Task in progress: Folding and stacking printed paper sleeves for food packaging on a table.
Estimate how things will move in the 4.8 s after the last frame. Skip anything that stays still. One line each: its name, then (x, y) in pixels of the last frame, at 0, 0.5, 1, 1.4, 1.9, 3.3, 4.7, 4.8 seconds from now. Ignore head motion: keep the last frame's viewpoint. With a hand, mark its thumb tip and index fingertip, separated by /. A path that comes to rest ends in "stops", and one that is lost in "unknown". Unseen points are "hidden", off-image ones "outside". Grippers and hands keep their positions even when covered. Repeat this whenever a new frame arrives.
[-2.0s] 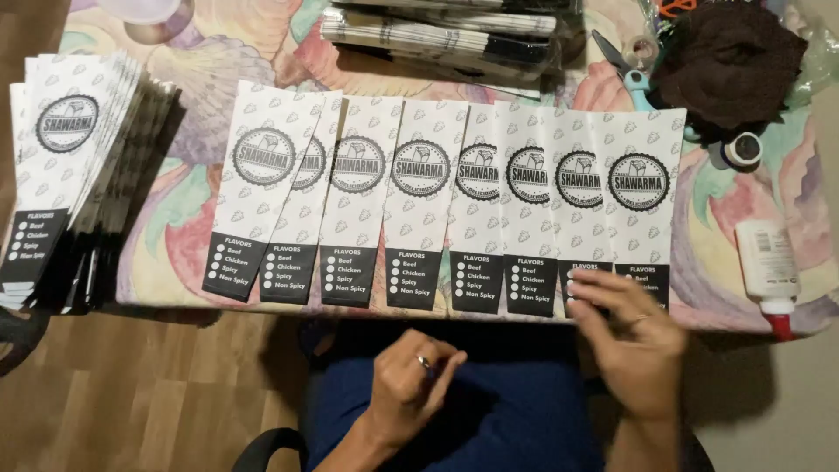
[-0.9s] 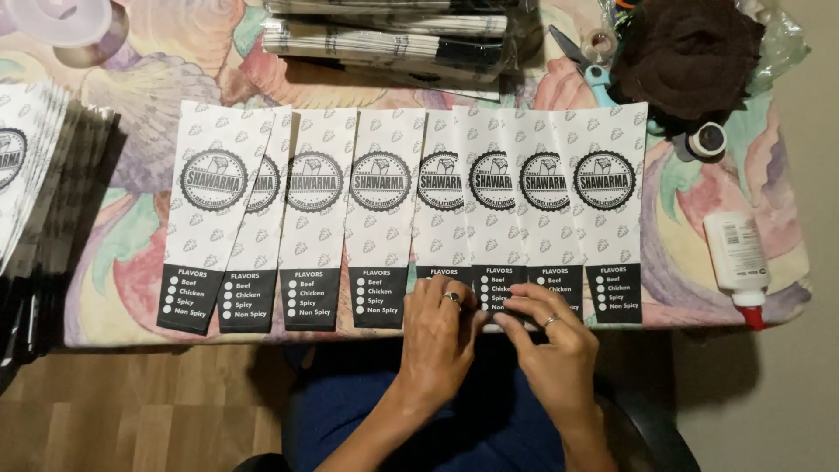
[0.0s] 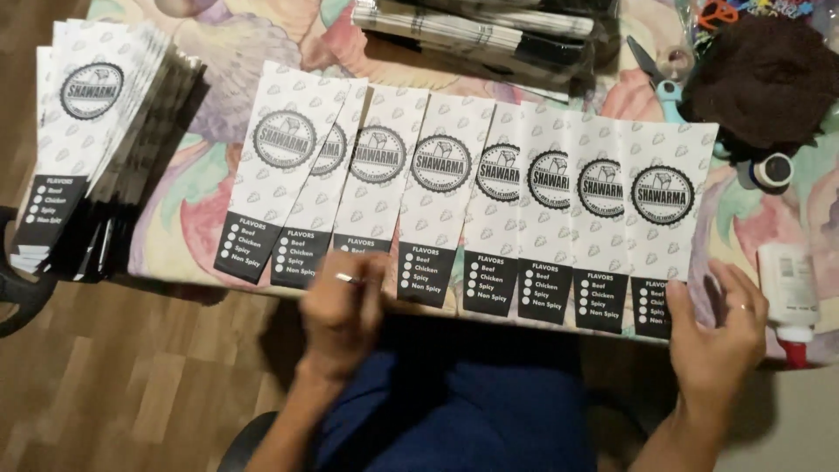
bunch of printed shawarma paper sleeves: (465, 203) (465, 203) (465, 203) (465, 203) (461, 201) (495, 207) stops
left hand: (377, 265)/(378, 262) (240, 250)/(239, 282) (290, 275)/(265, 352) (226, 229)/(208, 247) (311, 194)/(265, 153) (473, 224)/(429, 189) (486, 230)/(457, 199) (485, 234)/(456, 203)
right hand: (678, 287)/(713, 263) (647, 290)/(683, 265) (674, 291)/(697, 272) (737, 281)/(749, 261) (598, 258)/(684, 227) (521, 241)/(583, 214) (495, 226)/(537, 216) (492, 224)/(543, 205)

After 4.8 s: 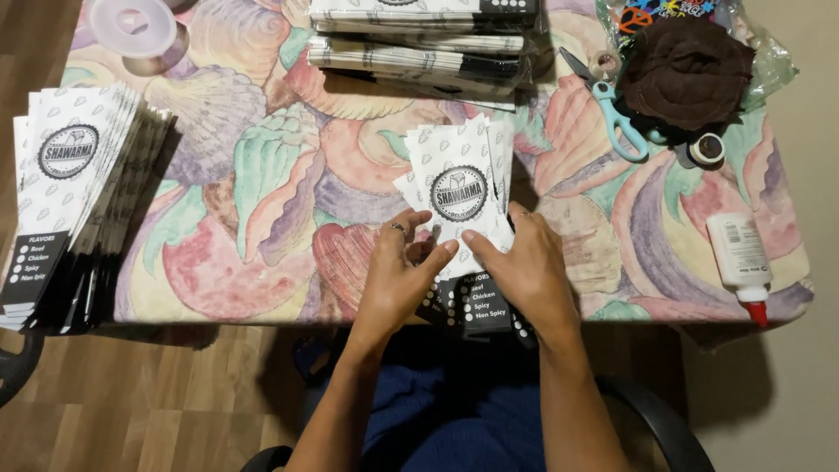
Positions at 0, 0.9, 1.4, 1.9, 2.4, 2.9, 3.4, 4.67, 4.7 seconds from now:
bunch of printed shawarma paper sleeves: (465, 220) (473, 224) (476, 226) (477, 227) (494, 212) (484, 219) (511, 217) stops
left hand: (456, 242)/(427, 218) (452, 250)/(429, 232) (452, 250)/(432, 233) (458, 254)/(434, 234) (464, 243)/(436, 223) (470, 228)/(468, 235) (514, 245)/(480, 204) (497, 232)/(483, 202) (499, 233)/(485, 202)
right hand: (462, 233)/(507, 209) (479, 235)/(526, 210) (479, 224)/(515, 220) (505, 229)/(536, 201) (508, 251)/(542, 174) (558, 257)/(563, 257) (576, 264)/(582, 260) (536, 368)/(617, 293) (531, 368)/(612, 296)

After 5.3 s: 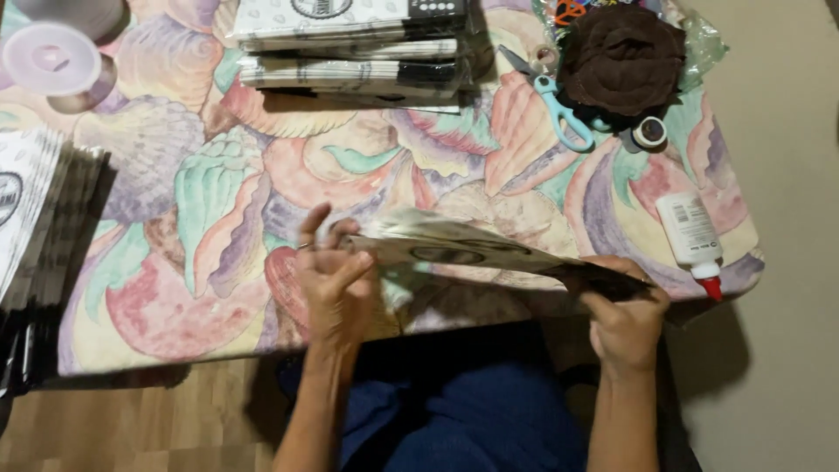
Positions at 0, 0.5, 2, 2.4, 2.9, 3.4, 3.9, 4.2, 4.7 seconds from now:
bunch of printed shawarma paper sleeves: (492, 253) (485, 261) (497, 260) (484, 263) (480, 267) (481, 275) stops
left hand: (373, 253)/(324, 209) (419, 270)/(383, 209) (431, 262)/(403, 208) (431, 263)/(406, 211) (423, 272)/(411, 240) (426, 271)/(412, 240) stops
right hand: (571, 295)/(594, 269) (608, 275)/(608, 266) (634, 282)/(665, 260) (648, 289)/(634, 241) (570, 293)/(591, 270) (570, 297)/(628, 253) (607, 296)/(611, 286) (611, 286)/(612, 279) (612, 277)/(615, 273)

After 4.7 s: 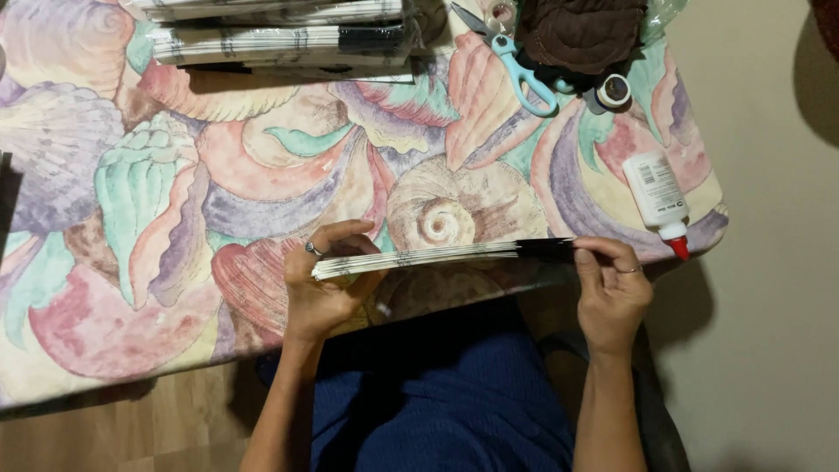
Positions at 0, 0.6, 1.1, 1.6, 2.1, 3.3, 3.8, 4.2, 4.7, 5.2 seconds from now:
left hand: (388, 262)/(370, 226) (391, 263)/(376, 230) (388, 264)/(372, 229) (391, 266)/(375, 228) (380, 290)/(371, 227) (397, 266)/(375, 228) (387, 270)/(373, 227) (392, 272)/(370, 229) (399, 275)/(382, 233) (399, 274)/(382, 233)
right hand: (580, 245)/(582, 241) (545, 272)/(599, 214) (577, 246)/(576, 246) (603, 238)/(597, 242) (600, 257)/(600, 259) (598, 248)/(593, 240) (586, 247)/(596, 239) (580, 249)/(599, 246) (586, 263)/(579, 256) (566, 269)/(587, 246)

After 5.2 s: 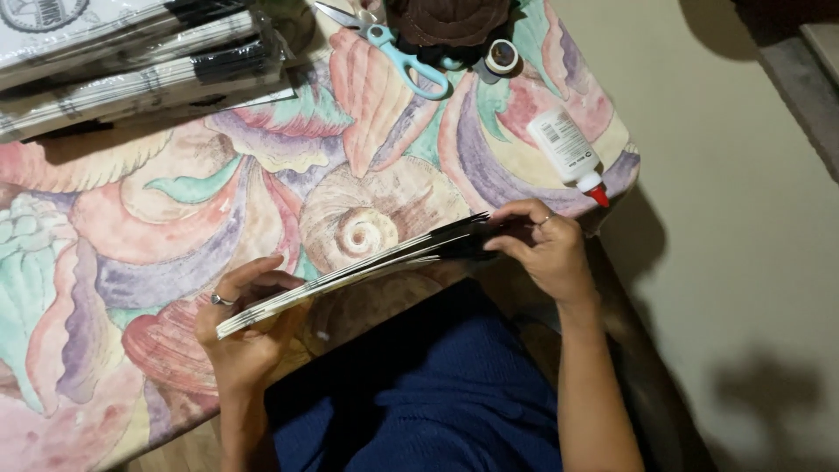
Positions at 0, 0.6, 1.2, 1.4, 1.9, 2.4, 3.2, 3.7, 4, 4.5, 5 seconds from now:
bunch of printed shawarma paper sleeves: (357, 273) (357, 269) (359, 273) (360, 273) (361, 271) (359, 271) (360, 271) (354, 267) (349, 288) (346, 299) (317, 432)
left hand: (311, 296)/(277, 261) (311, 293)/(279, 260) (314, 293)/(281, 260) (315, 294)/(281, 261) (314, 293)/(280, 260) (309, 291)/(279, 261) (314, 293)/(282, 262) (307, 289)/(280, 264) (293, 307)/(279, 278) (285, 331)/(252, 296) (442, 447)/(418, 397)
right hand: (484, 244)/(497, 216) (502, 230)/(492, 210) (497, 236)/(493, 230) (501, 230)/(497, 228) (491, 229)/(489, 224) (503, 239)/(499, 235) (487, 239)/(495, 237) (474, 242)/(493, 183) (472, 241)/(465, 240) (468, 270)/(476, 260) (457, 398)/(454, 372)

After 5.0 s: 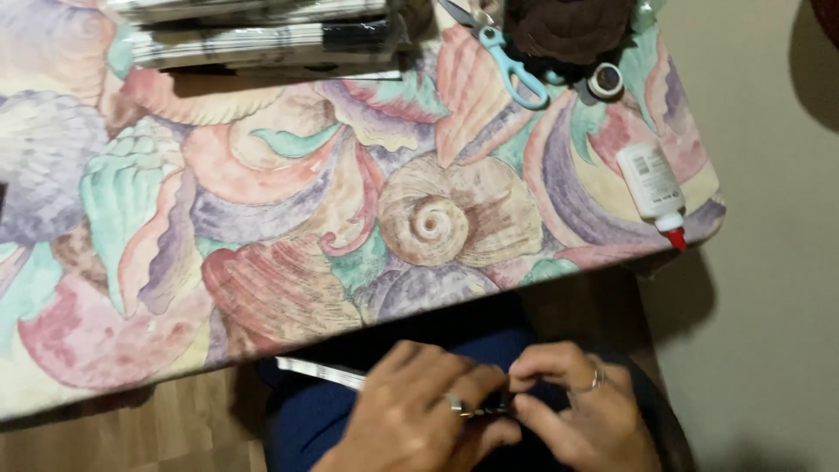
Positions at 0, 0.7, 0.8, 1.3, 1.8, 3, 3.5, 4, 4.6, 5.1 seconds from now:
bunch of printed shawarma paper sleeves: (387, 389) (361, 369) (366, 366) (407, 387) (392, 387) (356, 384) (355, 379) (397, 396) (447, 379) (421, 297)
left hand: (524, 430)/(502, 379) (460, 386)/(457, 382) (461, 388)/(459, 383) (431, 368)/(426, 372) (410, 362)/(406, 373) (470, 380)/(455, 389) (467, 381)/(451, 390) (467, 377)/(467, 385) (462, 395)/(428, 390) (289, 314)/(296, 310)
right hand: (513, 395)/(518, 369) (458, 384)/(458, 368) (452, 388)/(456, 377) (486, 379)/(494, 382) (516, 347)/(513, 354) (452, 406)/(443, 355) (459, 389)/(463, 370) (461, 388)/(463, 383) (531, 343)/(547, 335) (555, 271)/(569, 269)

